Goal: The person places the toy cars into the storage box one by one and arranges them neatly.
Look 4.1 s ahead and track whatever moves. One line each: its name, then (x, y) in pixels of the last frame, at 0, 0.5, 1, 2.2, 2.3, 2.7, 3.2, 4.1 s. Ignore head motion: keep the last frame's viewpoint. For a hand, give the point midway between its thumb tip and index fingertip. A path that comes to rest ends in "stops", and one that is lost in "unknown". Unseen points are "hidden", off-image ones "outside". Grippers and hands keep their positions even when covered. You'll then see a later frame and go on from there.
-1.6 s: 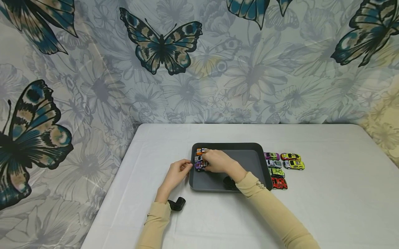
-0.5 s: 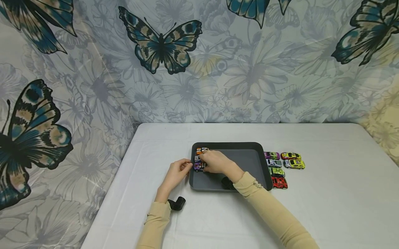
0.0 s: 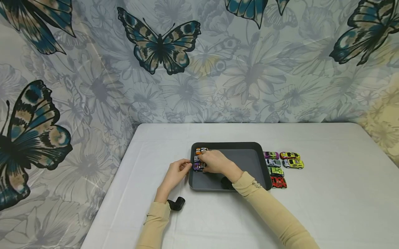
right hand: (207, 168) (210, 162) (230, 154) (293, 159) (296, 160) (303, 164) stops

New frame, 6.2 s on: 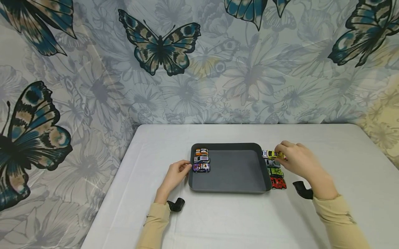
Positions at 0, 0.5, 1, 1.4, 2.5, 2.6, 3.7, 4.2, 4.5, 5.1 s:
yellow and white toy car: (273, 155) (261, 157) (246, 157) (234, 160) (207, 169) (206, 170) (201, 176) stops
right hand: (282, 158) (269, 160) (254, 160) (241, 163) (215, 172) (215, 172) (209, 176) stops

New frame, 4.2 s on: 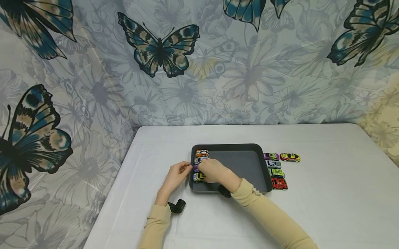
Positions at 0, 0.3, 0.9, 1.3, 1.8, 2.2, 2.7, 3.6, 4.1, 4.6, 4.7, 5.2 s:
right hand: (209, 177) (208, 178) (208, 178) (207, 178) (218, 168) (237, 156) (267, 151) (298, 156) stops

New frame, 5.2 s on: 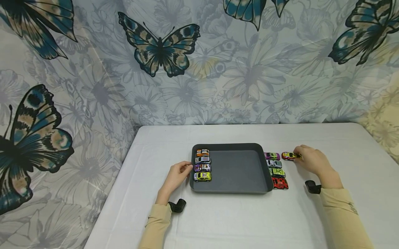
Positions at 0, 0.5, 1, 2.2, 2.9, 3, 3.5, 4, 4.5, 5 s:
yellow and pink toy car: (292, 156) (288, 149) (270, 152) (235, 170) (220, 180) (218, 181) (209, 184) (203, 185) stops
right hand: (301, 157) (297, 153) (279, 155) (244, 173) (229, 183) (227, 184) (218, 186) (213, 187) stops

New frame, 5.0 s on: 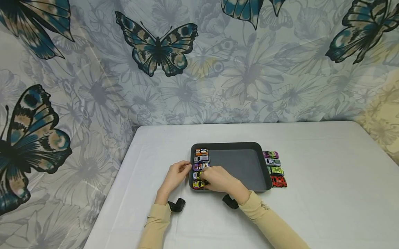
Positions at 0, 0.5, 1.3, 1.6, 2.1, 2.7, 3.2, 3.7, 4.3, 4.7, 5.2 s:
red toy car: (279, 181) (279, 181) (279, 181) (279, 181) (279, 181) (279, 181) (279, 181) (279, 181) (279, 181) (280, 182) (284, 172)
right hand: (210, 186) (209, 186) (227, 171) (247, 164) (276, 169) (287, 180) (286, 183) (284, 183) (285, 184) (288, 183) (292, 175)

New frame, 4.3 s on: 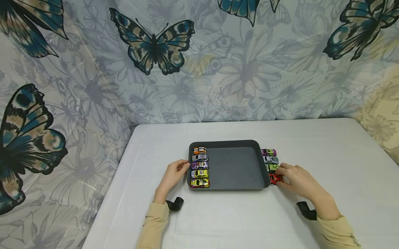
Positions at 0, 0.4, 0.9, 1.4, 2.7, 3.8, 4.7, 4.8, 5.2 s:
red toy car: (277, 179) (278, 179) (282, 170) (268, 159) (233, 152) (218, 149) stops
right hand: (283, 181) (286, 181) (290, 172) (276, 161) (240, 154) (225, 151) stops

